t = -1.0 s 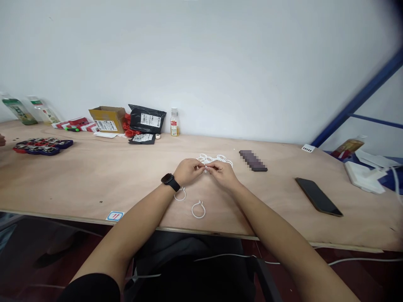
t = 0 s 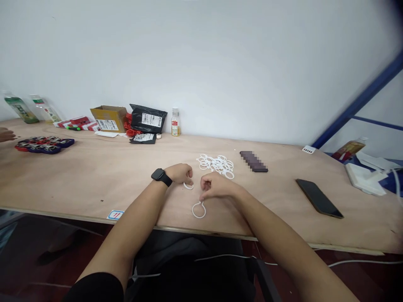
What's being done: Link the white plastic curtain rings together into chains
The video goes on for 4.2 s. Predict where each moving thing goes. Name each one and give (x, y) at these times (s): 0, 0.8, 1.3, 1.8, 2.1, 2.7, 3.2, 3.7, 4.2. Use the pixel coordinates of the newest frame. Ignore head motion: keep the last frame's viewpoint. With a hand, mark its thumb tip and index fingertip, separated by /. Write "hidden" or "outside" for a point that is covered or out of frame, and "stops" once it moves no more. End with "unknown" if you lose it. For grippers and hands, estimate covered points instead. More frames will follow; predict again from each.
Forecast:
white plastic curtain ring: (188, 185) (203, 172) (207, 172) (208, 169) (214, 164) hidden hidden hidden hidden
white plastic curtain ring: (199, 210) (200, 190) (200, 190) (200, 190) (200, 190) (202, 171) (205, 174) (204, 175) hidden
left hand: (191, 184)/(190, 178) (205, 168)/(204, 166) (206, 167)/(208, 164) (207, 167)/(206, 170) (206, 178)/(204, 176) (203, 167)/(203, 168) (205, 169)/(206, 171) (205, 170)/(204, 173) (204, 171)/(204, 164)
right hand: (200, 199)/(203, 190) (205, 167)/(204, 165) (207, 167)/(207, 166) (207, 167)/(208, 168) (214, 161)/(212, 159) (206, 168)/(203, 165) (207, 167)/(206, 167) (207, 169)/(204, 162) (221, 159)/(221, 151)

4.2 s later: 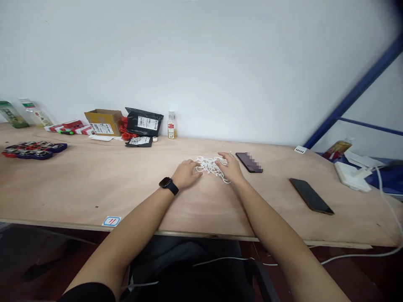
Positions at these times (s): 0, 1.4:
left hand: (202, 174)/(201, 167) (206, 170)/(208, 171)
right hand: (217, 161)/(217, 154) (208, 165)/(205, 166)

